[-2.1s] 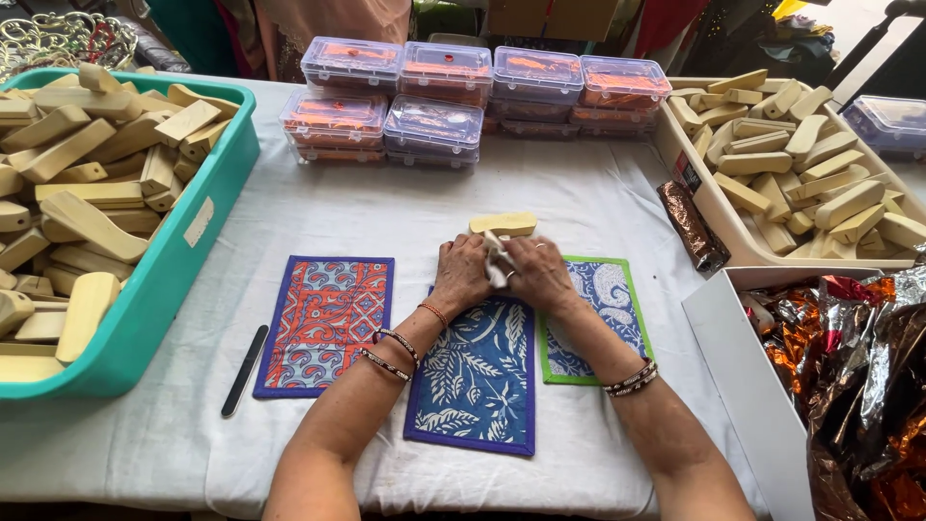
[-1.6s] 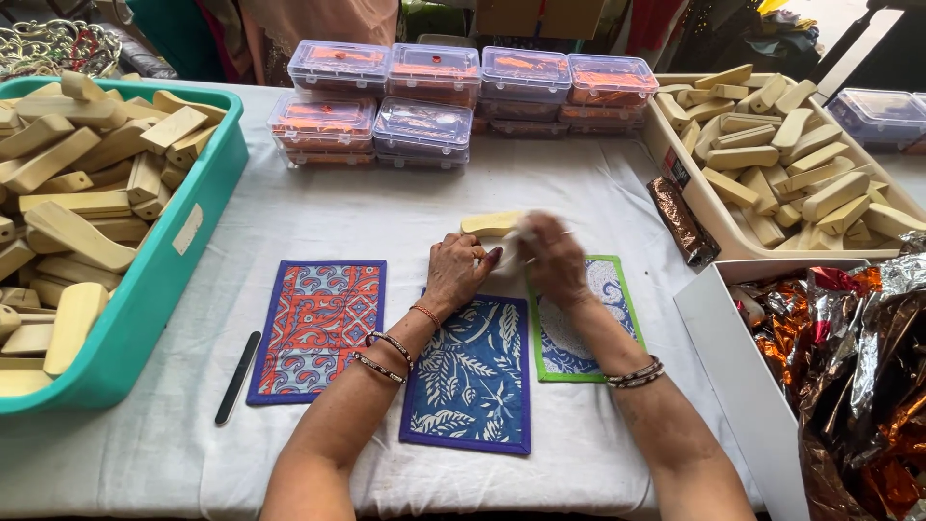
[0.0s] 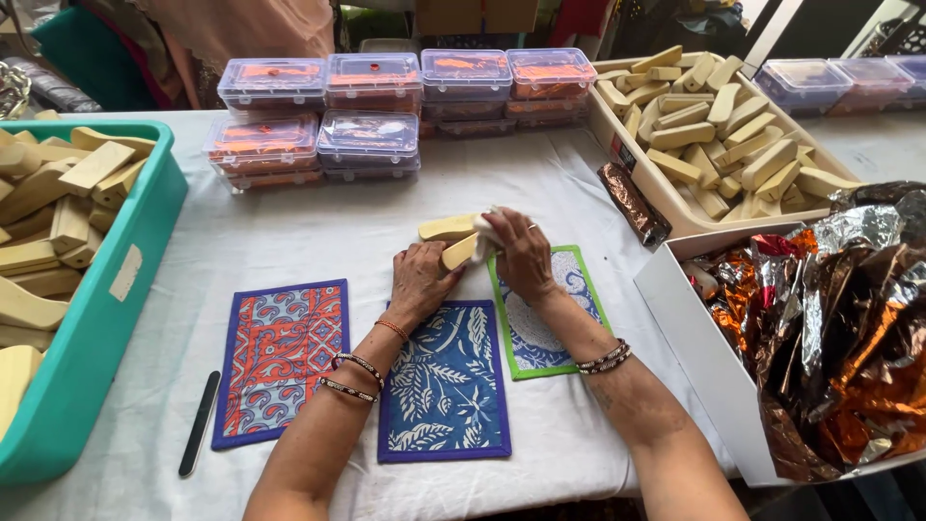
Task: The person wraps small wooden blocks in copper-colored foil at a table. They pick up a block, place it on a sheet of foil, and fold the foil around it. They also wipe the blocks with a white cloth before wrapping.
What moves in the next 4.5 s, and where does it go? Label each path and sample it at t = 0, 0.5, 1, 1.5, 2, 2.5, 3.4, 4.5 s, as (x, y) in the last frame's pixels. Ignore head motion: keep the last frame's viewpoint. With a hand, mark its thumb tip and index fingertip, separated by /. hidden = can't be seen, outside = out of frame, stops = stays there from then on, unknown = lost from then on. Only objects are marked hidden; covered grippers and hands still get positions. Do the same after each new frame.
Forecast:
white cloth: (486, 236) (490, 240) (453, 269) (510, 221) (489, 248) (500, 238) (497, 236) (509, 252)
pale wooden block: (460, 252) (464, 255) (473, 259) (483, 262) (466, 264) (474, 267) (471, 257) (500, 212)
left hand: (464, 270)/(448, 246) (466, 272)/(448, 255) (444, 260)/(447, 255) (478, 284)/(458, 258) (471, 283)/(450, 262) (449, 259)/(441, 226) (465, 274)/(460, 247) (440, 245)/(429, 226)
right hand: (495, 236)/(490, 213) (489, 240)/(493, 226) (452, 283)/(450, 250) (507, 228)/(517, 220) (482, 244)/(493, 238) (499, 231)/(511, 228) (498, 232)/(506, 226) (482, 242)/(485, 225)

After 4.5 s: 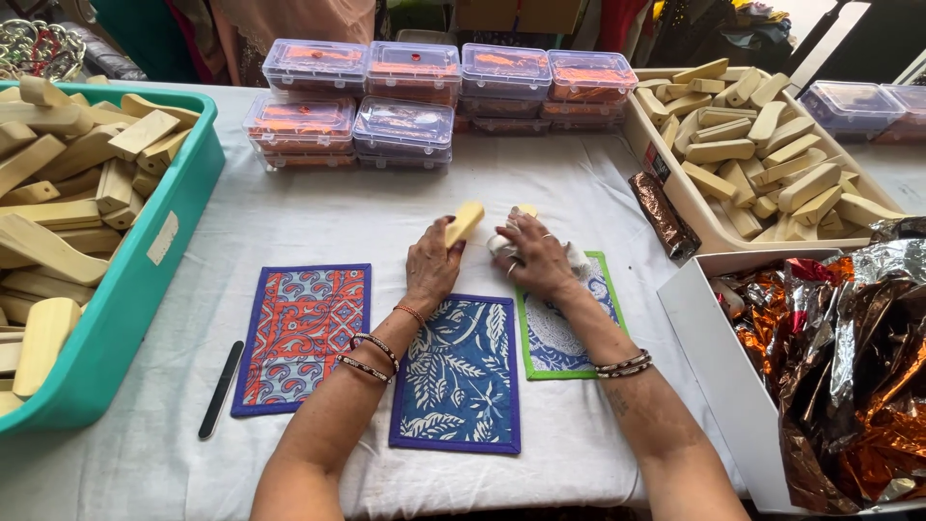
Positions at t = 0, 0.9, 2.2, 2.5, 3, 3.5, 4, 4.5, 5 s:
white cloth: (530, 253) (530, 246) (533, 249) (533, 243) (539, 228) (547, 229) (486, 272) (551, 242) (581, 247)
pale wooden block: (525, 213) (522, 210) (528, 207) (542, 211) (547, 212) (539, 219) (523, 243) (503, 272) (490, 268)
pale wooden block: (463, 224) (478, 236) (471, 240) (472, 239) (475, 243) (495, 264) (476, 256) (492, 258) (487, 257)
left hand: (462, 240)/(453, 219) (473, 263)/(474, 241) (474, 263)/(457, 249) (472, 263)/(457, 247) (474, 266)/(459, 249) (487, 277)/(482, 260) (489, 281)/(472, 223) (480, 273)/(477, 250) (481, 273)/(481, 243)
right hand: (504, 241)/(508, 224) (492, 256)/(500, 226) (503, 254)/(497, 223) (507, 254)/(505, 220) (524, 242)/(553, 207) (557, 245)/(565, 214) (490, 268)/(493, 239) (551, 232)/(577, 202) (490, 274)/(493, 242)

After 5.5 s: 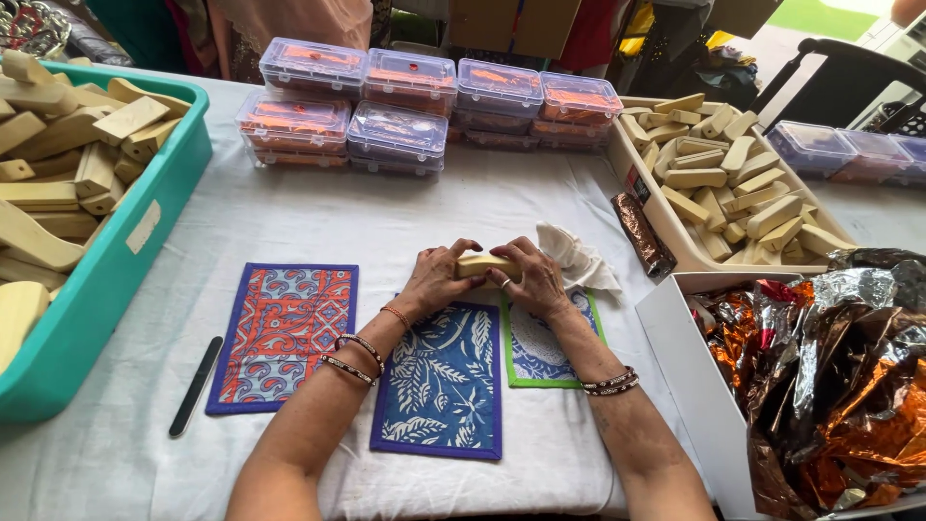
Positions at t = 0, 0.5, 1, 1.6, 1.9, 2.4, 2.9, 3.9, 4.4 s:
pale wooden block: (486, 275) (489, 274) (488, 274) (485, 274) (484, 273) (495, 269) (492, 279) (479, 257) (480, 271)
pale wooden block: (485, 263) (489, 262) (489, 260) (491, 259) (491, 257) (519, 232) (521, 228) (501, 245) (495, 254)
left hand: (485, 280)/(479, 248) (490, 282)/(475, 245) (478, 286)/(478, 247) (483, 259)/(466, 262) (481, 285)/(475, 231) (482, 269)/(475, 234) (480, 258)/(468, 262) (463, 240)/(469, 246) (462, 237)/(469, 254)
right hand: (487, 277)/(495, 254) (500, 286)/(495, 246) (498, 282)/(499, 247) (492, 277)/(501, 244) (494, 275)/(503, 245) (523, 242)/(527, 231) (532, 240)/(528, 233) (504, 259)/(519, 233) (494, 274)/(509, 244)

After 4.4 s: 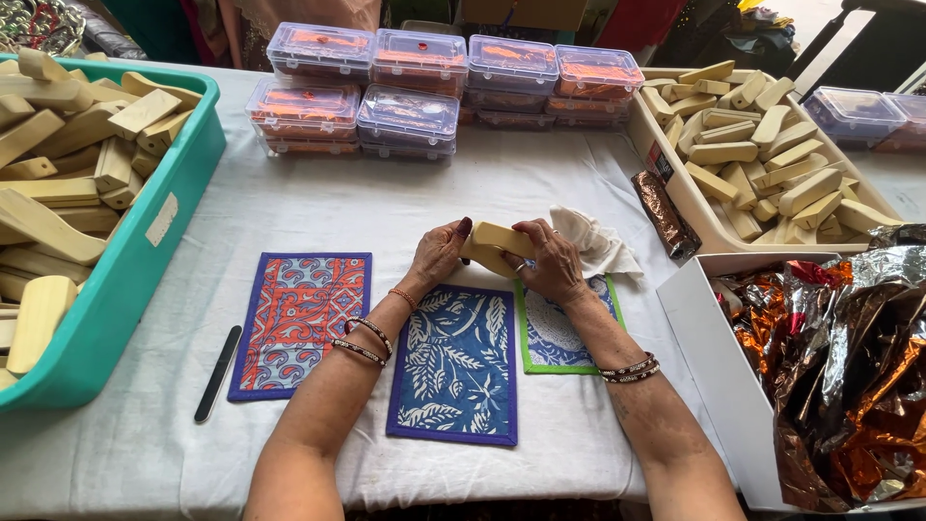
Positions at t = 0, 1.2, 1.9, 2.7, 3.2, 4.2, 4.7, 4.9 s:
white cloth: (596, 243) (596, 243) (596, 243) (596, 243) (596, 243) (597, 245) (556, 236) (497, 257)
pale wooden block: (502, 239) (501, 229) (484, 243) (495, 236) stops
left hand: (468, 222)/(476, 239) (467, 221)/(475, 243) (487, 245)/(478, 241) (485, 268)/(480, 223) (489, 258)/(484, 219) (487, 265)/(484, 228) (485, 265)/(482, 222) (473, 264)/(467, 204)
right hand: (501, 259)/(516, 229) (509, 248)/(511, 220) (501, 248)/(499, 238) (527, 226)/(518, 210) (499, 254)/(508, 218) (547, 232)/(558, 226) (552, 214)/(548, 204) (491, 249)/(495, 219)

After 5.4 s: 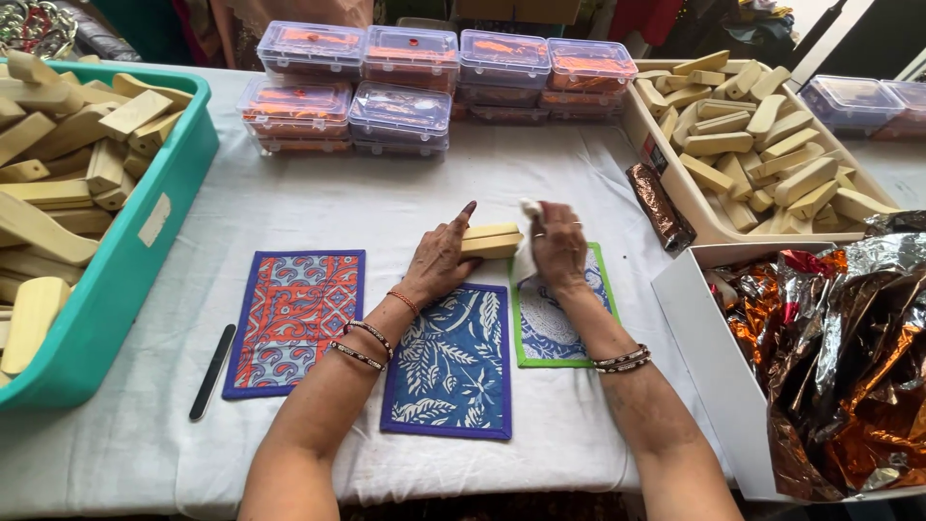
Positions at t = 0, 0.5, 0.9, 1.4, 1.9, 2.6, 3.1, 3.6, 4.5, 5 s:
white cloth: (531, 236) (580, 241) stops
left hand: (478, 263)/(470, 200) (478, 266)/(469, 203) (478, 263)/(467, 202) (478, 242)/(465, 219) (306, 231)/(291, 203) (72, 296)/(37, 293) (1, 327)/outside outside (477, 252)/(471, 216) (478, 250)/(471, 217)
right hand: (529, 217)/(536, 211) (517, 219)/(535, 196) (490, 266)/(485, 224) (493, 259)/(486, 223) (497, 252)/(493, 219) (498, 255)/(495, 221) (497, 255)/(495, 221) (497, 253)/(496, 219) (504, 246)/(507, 212) (509, 260)/(524, 218)

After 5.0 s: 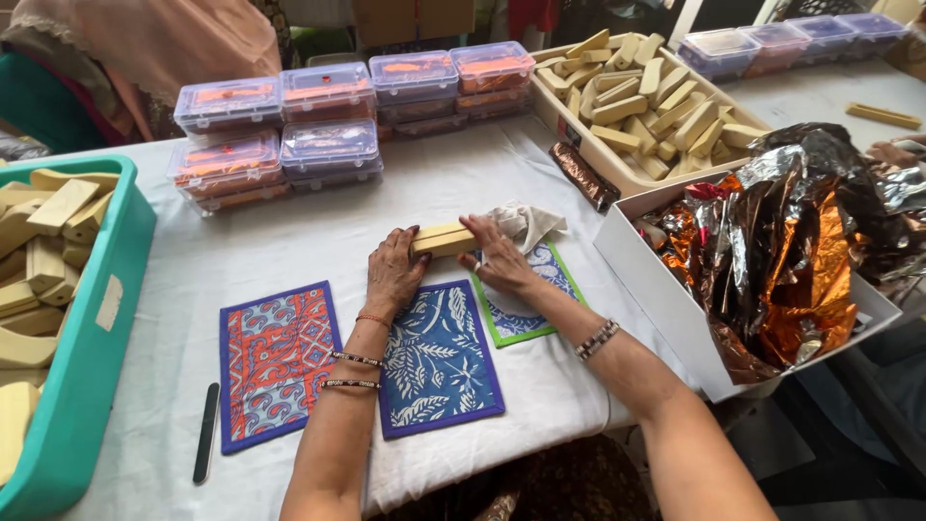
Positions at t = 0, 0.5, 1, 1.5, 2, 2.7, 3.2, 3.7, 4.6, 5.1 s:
copper foil sheet: hidden hidden hidden (739, 261) (775, 266) (779, 263) (820, 255) (925, 254) (555, 259) (418, 263)
left hand: (429, 257)/(415, 228) (432, 254)/(414, 227) (433, 258)/(416, 229) (434, 262)/(418, 231) (433, 256)/(416, 228) (737, 278)/(747, 258) (723, 281)/(717, 256) (720, 280)/(718, 253) (514, 320)/(500, 284) (454, 282)/(428, 248)
right hand: (459, 258)/(464, 217) (589, 324)/(589, 283) outside (687, 293)/(717, 257) (745, 286)/(773, 259) (721, 316)/(739, 271) (819, 284)/(837, 252) outside (622, 295)/(638, 265) (455, 240)/(446, 234)

